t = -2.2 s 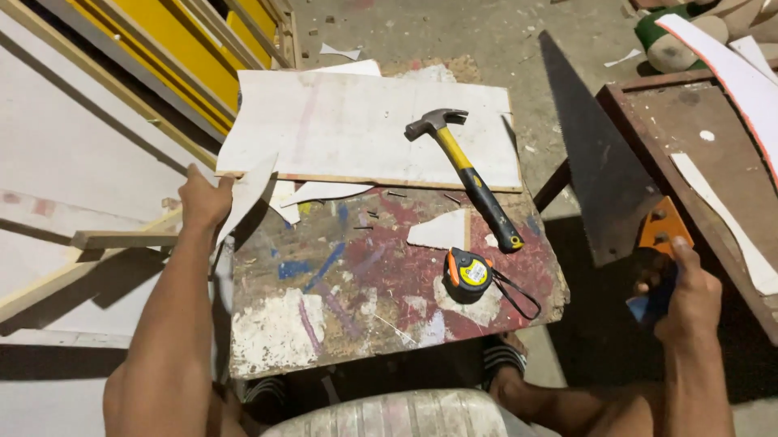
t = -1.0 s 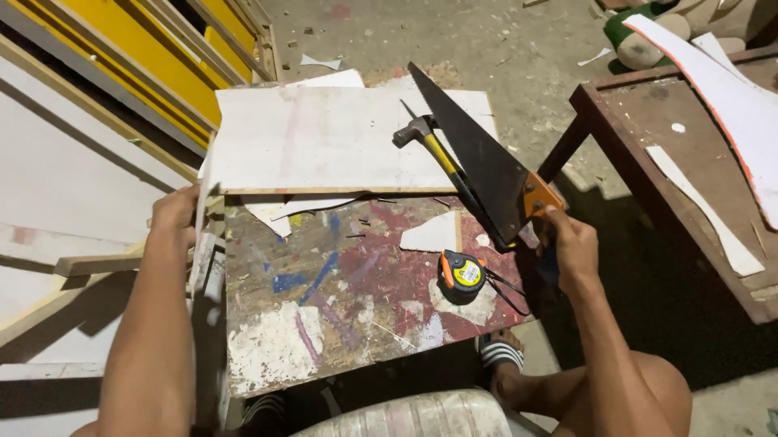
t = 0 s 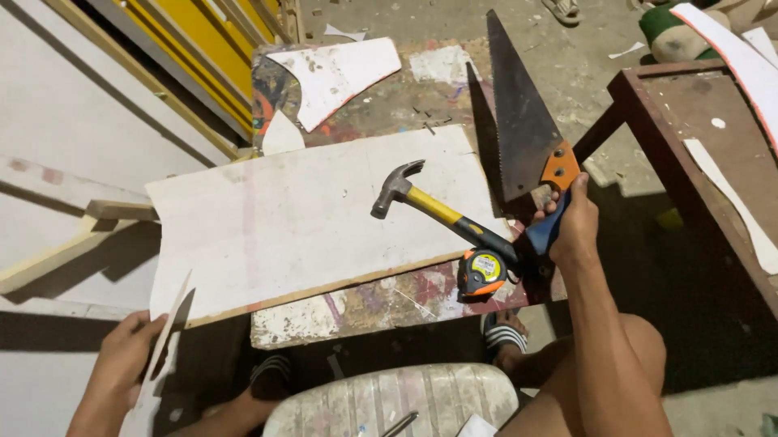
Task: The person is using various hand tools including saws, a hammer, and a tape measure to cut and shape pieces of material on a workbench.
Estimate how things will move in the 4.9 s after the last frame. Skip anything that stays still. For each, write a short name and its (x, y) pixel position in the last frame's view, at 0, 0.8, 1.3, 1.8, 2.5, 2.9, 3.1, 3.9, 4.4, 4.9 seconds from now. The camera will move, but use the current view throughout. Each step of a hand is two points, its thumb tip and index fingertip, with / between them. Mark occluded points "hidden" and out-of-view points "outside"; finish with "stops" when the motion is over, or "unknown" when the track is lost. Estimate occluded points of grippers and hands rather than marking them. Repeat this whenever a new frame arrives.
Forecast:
hand saw with orange and blue handle: (530, 140) (488, 140) stops
claw hammer with yellow and black handle: (452, 218) (443, 220) (443, 220) (470, 219) (505, 220) stops
tape measure: (483, 272) (475, 270) (378, 194) (378, 103) stops
large white board with wooden edge: (322, 225) (327, 218) (327, 218) (336, 241) (368, 230) (374, 226) stops
white leaf-shaped cutout with long tail: (165, 337) (156, 349) (175, 354) (196, 394) (232, 382) (210, 332) (236, 311) (261, 277) (263, 251) (334, 98)
left hand: (163, 312)/(167, 325) (151, 308)/(170, 312) (181, 303)/(161, 279) (211, 356)/(183, 320) (226, 334)/(234, 331) (171, 287)/(212, 306) (215, 269)/(227, 269) (248, 230)/(227, 219) (270, 216)/(249, 203) (306, 143)/(256, 132)
right hand: (585, 174)/(554, 199) (462, 291)/(463, 244) (356, 207)/(376, 179) (469, 227)/(496, 202) (496, 234)/(527, 227) (586, 197)/(599, 208) (593, 195)/(585, 213) (559, 197)/(578, 210) (548, 201)/(573, 213) (542, 201)/(575, 211)

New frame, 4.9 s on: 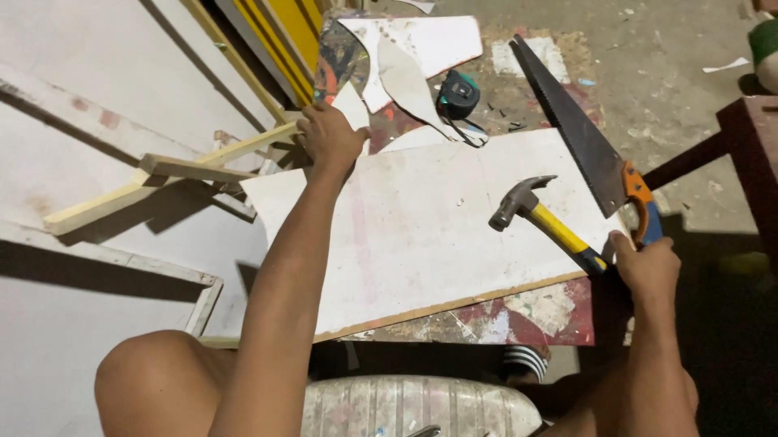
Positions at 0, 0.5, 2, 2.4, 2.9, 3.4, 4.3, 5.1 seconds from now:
hand saw with orange and blue handle: (592, 152) (592, 152) (592, 152) (604, 151) (593, 155) (559, 152) (556, 151) (554, 158)
white leaf-shaped template with yellow and orange back: (350, 112) (353, 113) (311, 144) (334, 185) (329, 272) (338, 278) (346, 258) (349, 253)
left hand: (367, 127)/(317, 107) (376, 137)/(320, 108) (302, 136)/(303, 121) (326, 167)/(317, 154) (308, 260)/(293, 259) (348, 279)/(331, 243) (360, 259)/(329, 204) (366, 260)/(341, 205)
right hand: (615, 232)/(650, 248) (615, 229)/(647, 246) (614, 229)/(665, 241) (663, 214)/(674, 224) (668, 208)/(638, 207) (618, 200)/(610, 206) (612, 205)/(607, 205) (601, 211)/(594, 215)

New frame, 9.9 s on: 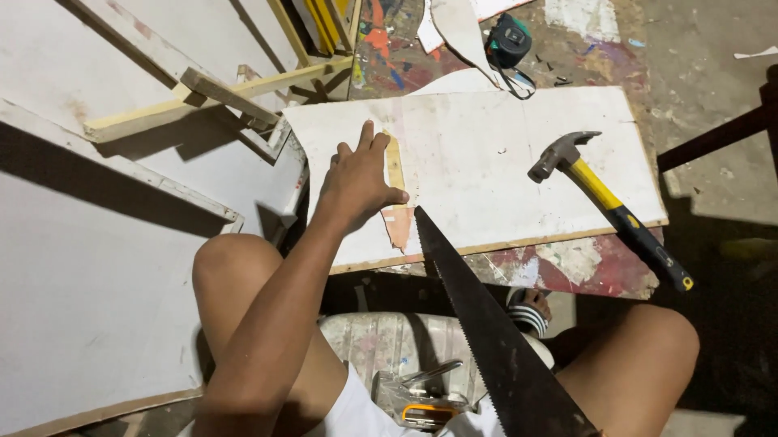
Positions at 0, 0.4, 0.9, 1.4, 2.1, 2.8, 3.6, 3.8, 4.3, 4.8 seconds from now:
hand saw with orange and blue handle: hidden hidden (441, 19) (419, 41) stops

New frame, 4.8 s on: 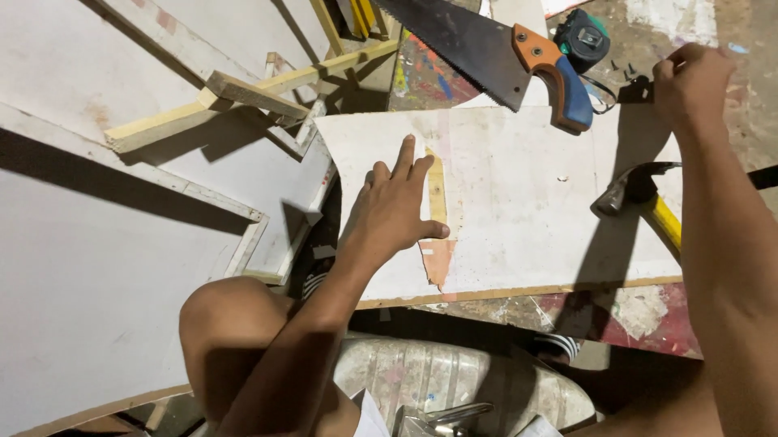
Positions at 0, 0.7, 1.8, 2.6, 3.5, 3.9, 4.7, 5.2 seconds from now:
white leaf-shaped template with yellow and orange back: (434, 215) (433, 217) (434, 216) (229, 193) (410, 236) (424, 259) (377, 219) (387, 217)
small dark nail: hidden (593, 82) hidden (498, 163) (509, 159) (511, 156) (505, 156) (500, 155)
left hand: (445, 232)/(429, 157) (443, 231)/(429, 165) (441, 235)/(430, 165) (233, 202)/(190, 157) (406, 239)/(410, 221) (409, 247)/(421, 256) (370, 216)/(364, 183) (393, 221)/(382, 193)
right hand: (665, 66)/(662, 71) (630, 86)/(629, 77) (573, 125)/(549, 128) (510, 163)/(497, 162) (513, 163)/(514, 156) (514, 162)/(513, 157) (510, 162)/(506, 157) (507, 156)/(500, 161)

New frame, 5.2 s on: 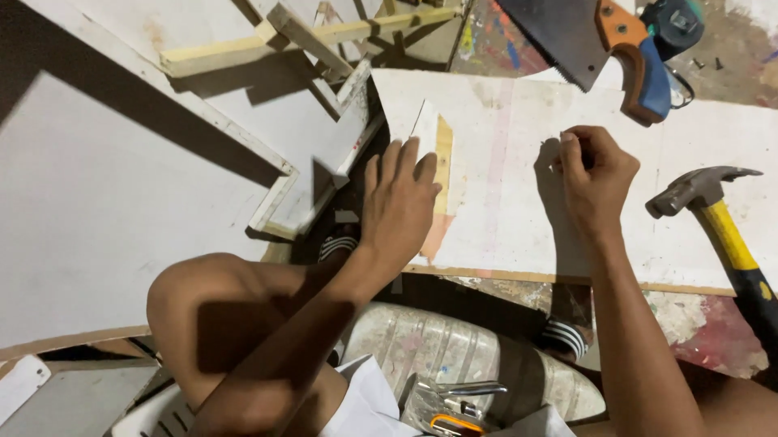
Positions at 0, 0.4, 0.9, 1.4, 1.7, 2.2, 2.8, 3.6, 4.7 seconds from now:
large white board with wooden edge: (581, 185) (581, 185) (581, 185) (581, 185) (581, 185) (581, 185) (581, 185) (581, 185) (571, 209)
small dark nail: (563, 136) (554, 139) (554, 139) (549, 142) (441, 95) (423, 93) (428, 98) (702, 102) (696, 96)
left hand: (438, 189)/(432, 159) (454, 184)/(445, 160) (453, 178)/(442, 156) (454, 178)/(442, 151) (454, 178)/(445, 149) (451, 180)/(441, 148) (453, 181)/(440, 149) (452, 181)/(437, 153) (455, 185)/(443, 163)
right hand: (570, 138)/(561, 143) (562, 145)/(556, 147) (562, 147)/(555, 149) (550, 142)/(550, 130) (451, 98)/(442, 90) (432, 91)/(425, 94) (438, 102)/(436, 105) (725, 107)/(714, 94) (699, 104)/(703, 87)

